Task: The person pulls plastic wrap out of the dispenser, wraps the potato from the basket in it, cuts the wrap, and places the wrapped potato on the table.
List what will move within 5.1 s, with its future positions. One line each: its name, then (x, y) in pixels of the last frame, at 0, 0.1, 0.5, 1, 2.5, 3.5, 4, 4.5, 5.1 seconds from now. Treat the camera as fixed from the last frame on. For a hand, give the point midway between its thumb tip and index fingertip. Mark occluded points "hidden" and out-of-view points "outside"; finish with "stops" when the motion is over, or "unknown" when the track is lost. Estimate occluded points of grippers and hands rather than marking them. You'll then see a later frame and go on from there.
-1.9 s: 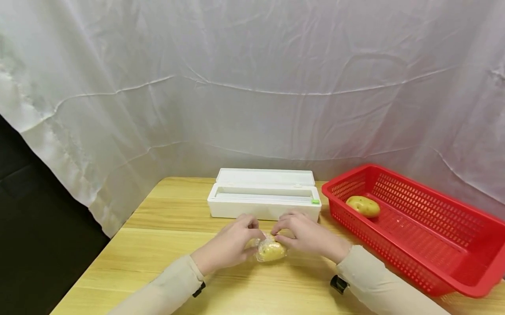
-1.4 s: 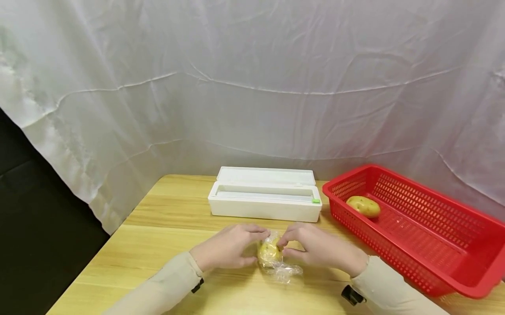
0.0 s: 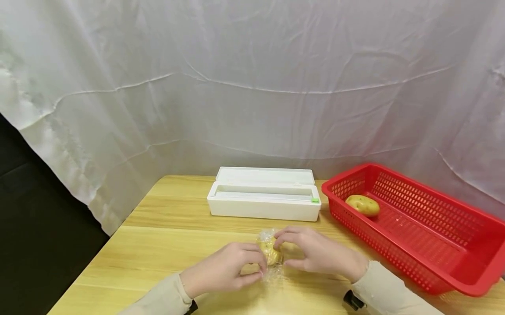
plastic-wrapped potato: (271, 253) (270, 252) (270, 252) (270, 251) (270, 252) (271, 250) (270, 241) (273, 236) (276, 237)
left hand: (266, 276) (266, 274) (264, 266) (263, 257) (266, 242) (265, 245) (265, 238) (270, 236) (278, 239)
right hand: (282, 257) (283, 263) (279, 264) (280, 258) (274, 240) (275, 255) (275, 243) (278, 234) (281, 225)

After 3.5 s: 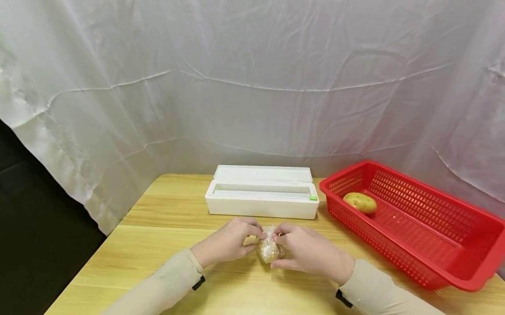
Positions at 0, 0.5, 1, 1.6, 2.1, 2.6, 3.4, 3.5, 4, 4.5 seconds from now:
plastic-wrapped potato: (270, 249) (268, 239) (271, 234) (275, 235) (276, 236) (278, 236) (280, 238) (278, 237) (237, 218) (192, 197)
left hand: (263, 243) (263, 237) (268, 234) (277, 237) (278, 242) (278, 237) (280, 239) (278, 237) (239, 220) (196, 198)
right hand: (273, 253) (274, 241) (277, 232) (279, 223) (280, 231) (280, 236) (287, 235) (291, 235) (307, 242) (326, 235)

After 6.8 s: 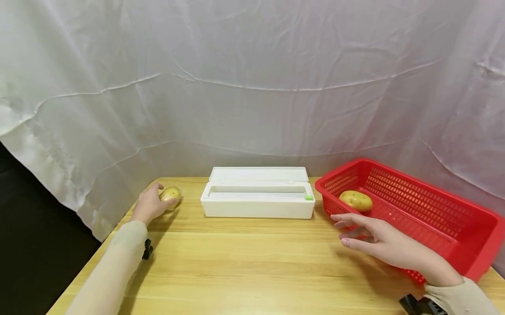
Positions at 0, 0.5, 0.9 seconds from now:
left hand: (172, 193) (195, 191) (215, 194)
right hand: (338, 230) (324, 216) (311, 198)

